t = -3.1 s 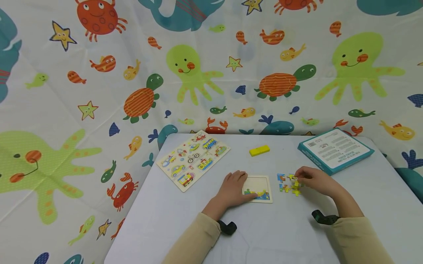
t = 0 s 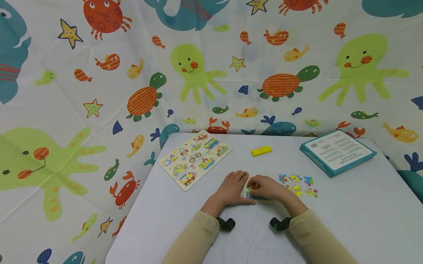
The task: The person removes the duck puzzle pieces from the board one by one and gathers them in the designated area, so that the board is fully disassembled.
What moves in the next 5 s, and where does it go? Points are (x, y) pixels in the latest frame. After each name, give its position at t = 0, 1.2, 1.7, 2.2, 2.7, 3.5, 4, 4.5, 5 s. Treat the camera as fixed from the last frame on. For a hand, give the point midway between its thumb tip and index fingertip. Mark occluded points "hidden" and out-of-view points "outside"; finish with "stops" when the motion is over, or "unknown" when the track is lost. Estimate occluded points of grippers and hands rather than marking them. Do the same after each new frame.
green and blue puzzle corner piece: (249, 194) (249, 194) (250, 193) (260, 188) (277, 190) (287, 201) stops
right hand: (246, 191) (247, 192) (248, 189) (259, 184) (275, 187) (284, 198) (284, 196) (273, 190) (256, 189)

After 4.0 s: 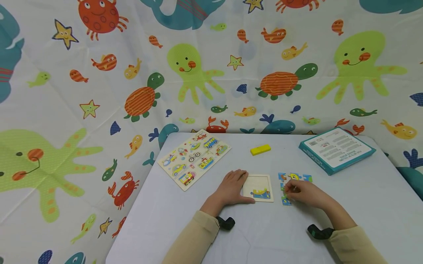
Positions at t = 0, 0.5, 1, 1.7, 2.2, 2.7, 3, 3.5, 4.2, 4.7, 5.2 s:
yellow duck body puzzle piece: (258, 194) (258, 194) (258, 194) (258, 194) (258, 194) (256, 193) (256, 192) (262, 189) (290, 189) (299, 196) (300, 199)
right hand: (283, 195) (272, 188) (255, 188) (251, 193) (251, 195) (252, 193) (252, 191) (257, 186) (282, 187) (295, 194) (295, 198)

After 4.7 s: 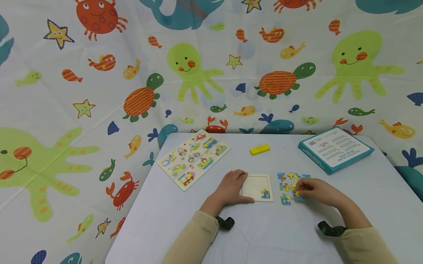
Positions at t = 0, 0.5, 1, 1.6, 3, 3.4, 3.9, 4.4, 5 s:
blue and yellow puzzle corner piece: (266, 194) (266, 194) (266, 194) (266, 194) (266, 194) (265, 193) (265, 192) (283, 189) hidden
right hand: (294, 193) (295, 197) (294, 195) (273, 186) (260, 193) (259, 192) (260, 190) (278, 185) unknown

